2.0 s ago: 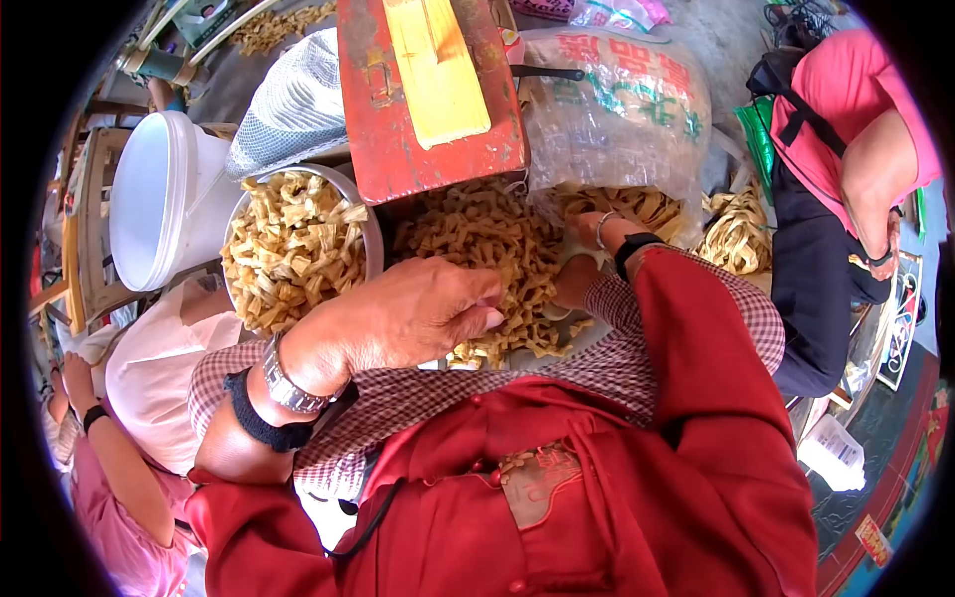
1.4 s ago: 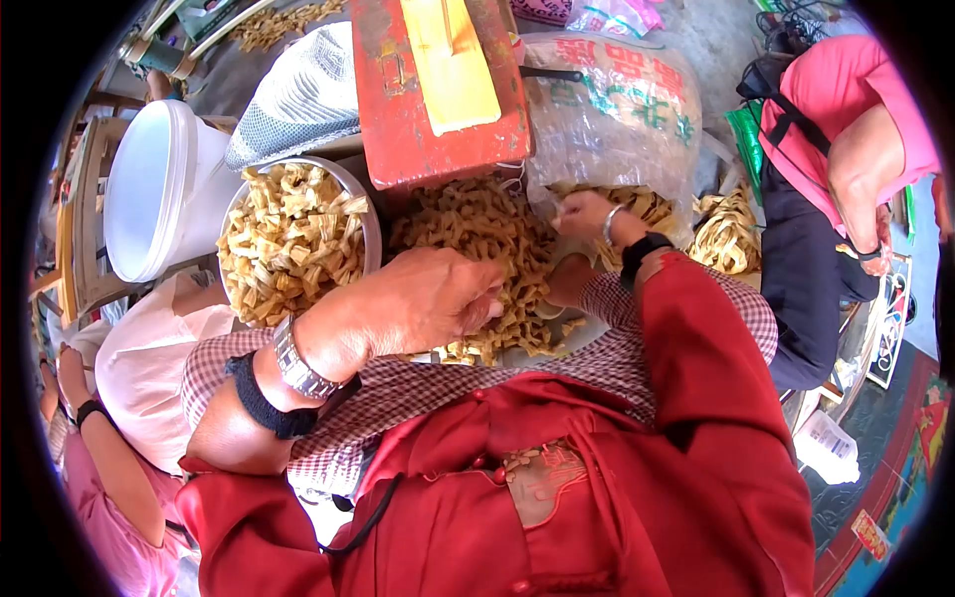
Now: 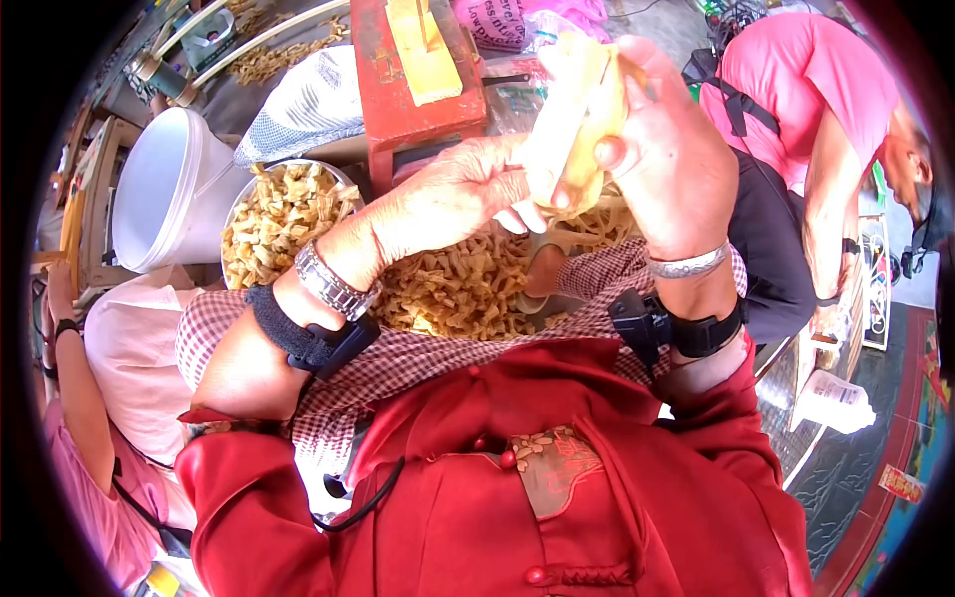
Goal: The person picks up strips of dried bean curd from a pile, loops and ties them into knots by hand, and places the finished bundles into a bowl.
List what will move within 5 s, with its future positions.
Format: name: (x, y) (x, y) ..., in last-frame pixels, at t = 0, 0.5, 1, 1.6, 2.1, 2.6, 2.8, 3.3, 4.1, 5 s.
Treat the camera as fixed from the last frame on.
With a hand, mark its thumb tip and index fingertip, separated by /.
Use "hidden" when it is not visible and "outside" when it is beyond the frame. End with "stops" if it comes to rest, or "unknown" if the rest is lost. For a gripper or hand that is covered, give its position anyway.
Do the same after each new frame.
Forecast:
long dried bean curd strip: (576, 131) (568, 192) (537, 161) (573, 185) (589, 185) (596, 159) (464, 224) (552, 207) (579, 211) (502, 232)
left hand: (549, 177)/(567, 175) (515, 121)/(536, 106) (509, 101)/(521, 117) (467, 229)/(501, 215) (451, 219)/(469, 221) (508, 150)/(512, 164) (498, 165)/(513, 174) (498, 244)/(531, 215) (525, 217)/(519, 260) (511, 218)/(506, 233)
right hand: (688, 91)/(627, 43) (629, 143)/(622, 136) (541, 223)/(542, 215) (697, 91)/(638, 76) (776, 112)/(742, 91) (594, 138)/(555, 149) (435, 282)/(427, 275) (640, 146)/(607, 140) (651, 126)/(630, 126) (537, 161)/(516, 162)

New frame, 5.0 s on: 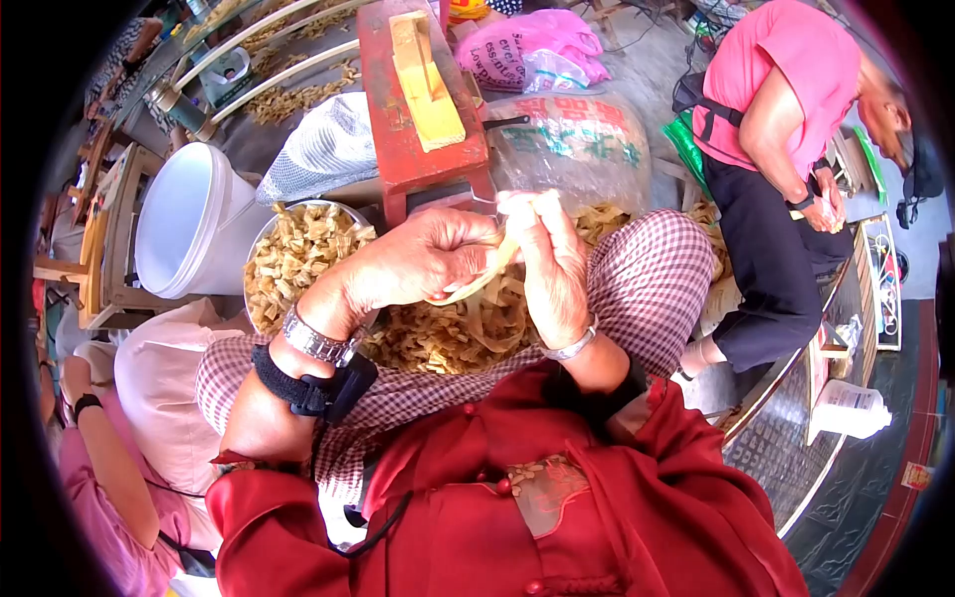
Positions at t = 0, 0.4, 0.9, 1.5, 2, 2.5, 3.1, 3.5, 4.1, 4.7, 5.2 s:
long dried bean curd strip: (497, 266) (471, 247) (411, 153) (413, 120) (431, 145) (441, 158) (437, 177) (419, 142) (431, 52) (409, 173) (439, 182)
left hand: (504, 252)/(502, 266) (447, 216)/(444, 201) (372, 98)/(404, 74) (432, 117)/(406, 75) (370, 89)/(442, 108) (360, 98)/(431, 127) (429, 143)/(426, 165) (376, 97)/(378, 112) (390, 41)/(390, 49) (448, 212)/(434, 240) (462, 181)/(470, 190)
right hand: (524, 200)/(508, 202) (465, 193)/(464, 234) (407, 93)/(392, 114) (425, 72)/(401, 126) (468, 75)/(442, 101) (539, 101)/(521, 142) (468, 171)/(461, 175) (462, 141)/(473, 173) (462, 53)/(474, 56) (431, 171)/(444, 174) (441, 184)/(441, 180)

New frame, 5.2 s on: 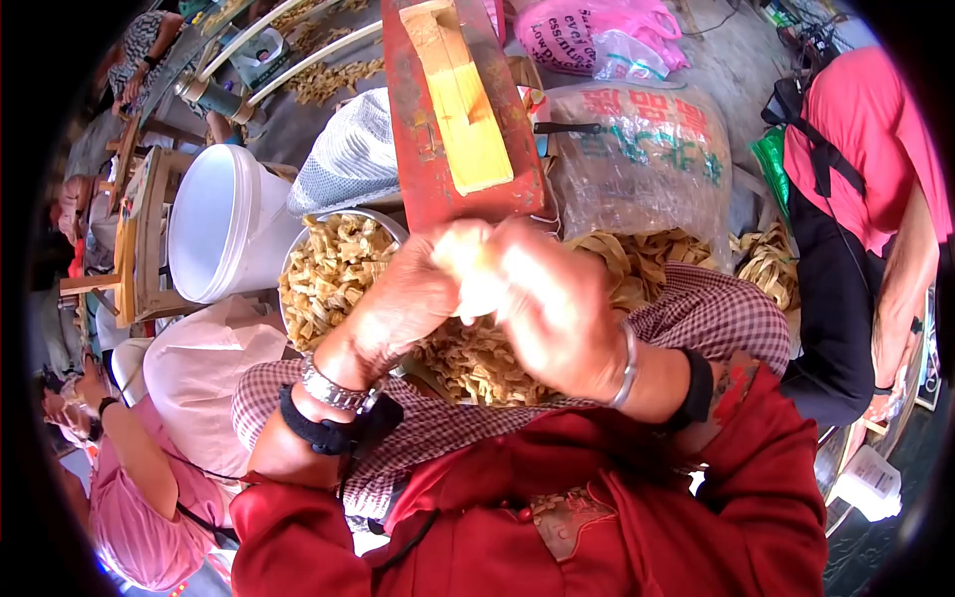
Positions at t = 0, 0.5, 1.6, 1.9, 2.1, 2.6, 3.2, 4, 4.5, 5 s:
long dried bean curd strip: (472, 269) (476, 241) (476, 227) (479, 230) (459, 232) (468, 201) (466, 201) (490, 107) (482, 313) (501, 256)
left hand: (505, 256)/(516, 262) (465, 228)/(463, 209) (515, 224)/(493, 172) (425, 172)/(501, 191) (391, 154)/(495, 191) (395, 156)/(459, 183) (401, 166)/(424, 173) (414, 130)/(411, 171) (523, 246)/(532, 278) (457, 214)/(467, 202)
right hand: (468, 296)/(470, 282) (485, 201)/(469, 232) (505, 191)/(467, 215) (534, 167)/(498, 175) (543, 185)/(514, 208) (518, 211)/(529, 216) (517, 211)/(528, 222) (511, 113)/(523, 122) (439, 434)/(440, 421) (502, 195)/(478, 212)

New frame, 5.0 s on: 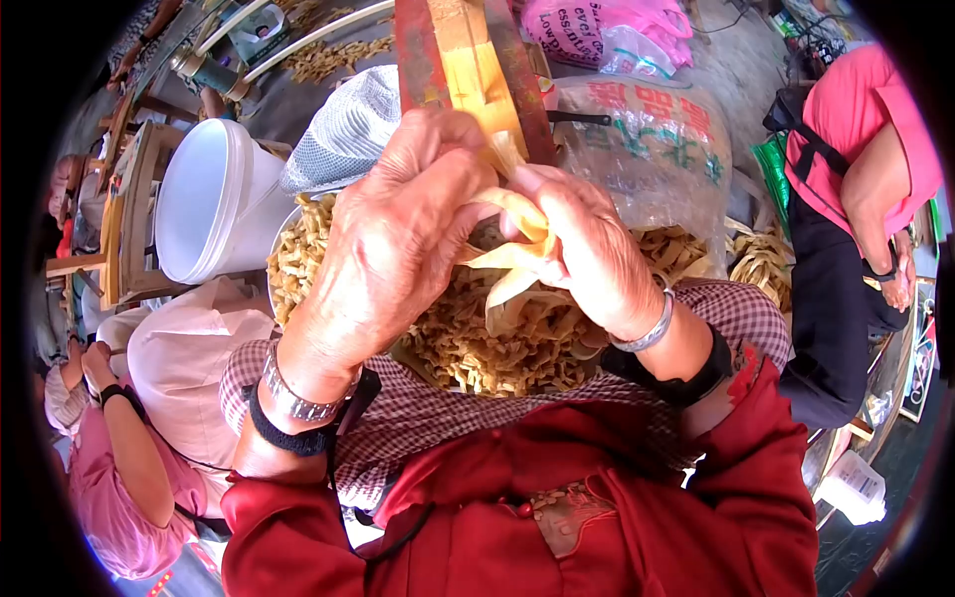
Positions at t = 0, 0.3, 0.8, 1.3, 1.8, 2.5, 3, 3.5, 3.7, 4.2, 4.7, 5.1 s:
long dried bean curd strip: (522, 242) (503, 255) (506, 234) (496, 191) (522, 239) (471, 190) (491, 190) (505, 44) (532, 73) (489, 321) (497, 252) (465, 245)
left hand: (479, 194)/(492, 182) (484, 222)/(492, 178) (489, 174)/(537, 155) (534, 207)/(522, 129) (463, 134)/(549, 184) (395, 119)/(472, 161) (430, 144)/(433, 150) (452, 19)/(453, 37) (411, 59)/(401, 97) (520, 273)/(532, 304) (502, 242)/(515, 233) (463, 239)/(470, 250)
right hand: (527, 178)/(496, 195) (519, 207)/(508, 235) (540, 193)/(491, 206) (537, 163)/(497, 197) (584, 154)/(542, 165) (529, 222)/(531, 238) (544, 206)/(550, 220) (564, 51)/(568, 60) (567, 86)/(563, 86) (413, 429)/(433, 418) (533, 188)/(499, 187) (499, 158)/(495, 183)

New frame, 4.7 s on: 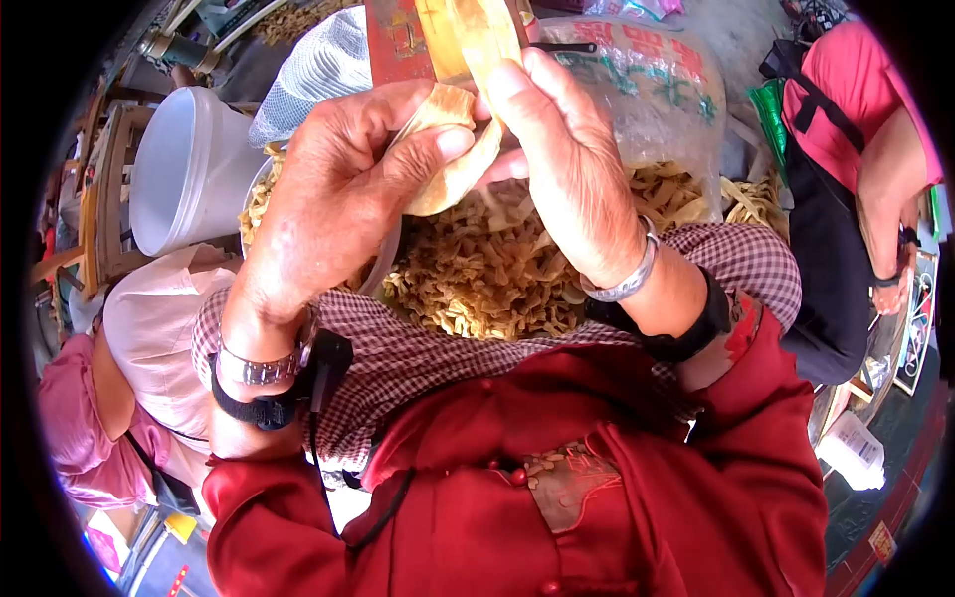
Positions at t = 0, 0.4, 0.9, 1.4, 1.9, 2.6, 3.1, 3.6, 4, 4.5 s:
long dried bean curd strip: (466, 149) (423, 131) (461, 170) (462, 305) (379, 491) (408, 90) (405, 112) (399, 60) (412, 72) (415, 97)
left hand: (470, 131)/(488, 127) (418, 120)/(429, 138) (420, 163)/(413, 125) (425, 295)/(412, 266) (334, 533)/(340, 424) (434, 41)/outside (315, 4)/(487, 23) (217, 27)/(325, 3) (307, 17)/(372, 48) (389, 48)/(381, 61)
right hand: (505, 71)/(468, 83) (461, 30)/(459, 66) (461, 112)/(441, 142) (453, 228)/(437, 223) (397, 492)/(394, 407) (427, 26)/(422, 68) outside/(494, 38) (502, 45)/(539, 73) (505, 48)/(536, 73) (430, 117)/(456, 128)

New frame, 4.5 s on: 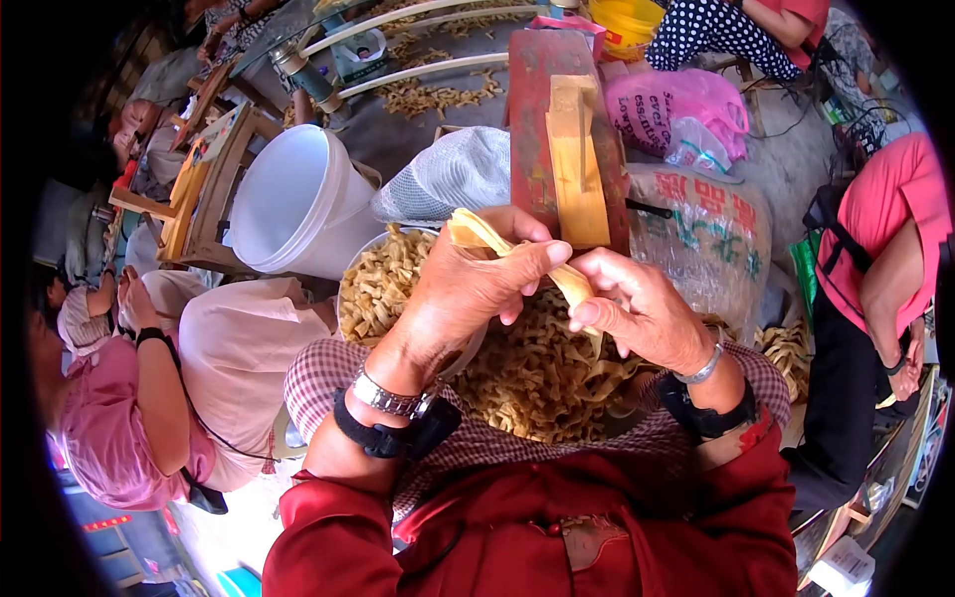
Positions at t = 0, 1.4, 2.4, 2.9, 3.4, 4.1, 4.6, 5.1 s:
long dried bean curd strip: (567, 281) (575, 244) (595, 303) (578, 281) (572, 276) (547, 274) (581, 268) (579, 287)
left hand: (562, 246)/(550, 246) (577, 334)/(543, 345) (576, 278)/(586, 267) (566, 270)/(591, 233) (564, 240)/(598, 241) (532, 214)/(571, 242) (540, 211)/(560, 233) (574, 255)/(562, 254)
right hand: (577, 301)/(580, 300) (589, 257)/(593, 264) (581, 292)/(568, 269) (596, 271)/(565, 257) (595, 250)/(583, 234) (602, 283)/(610, 288) (630, 279)/(635, 285) (585, 313)/(584, 287)

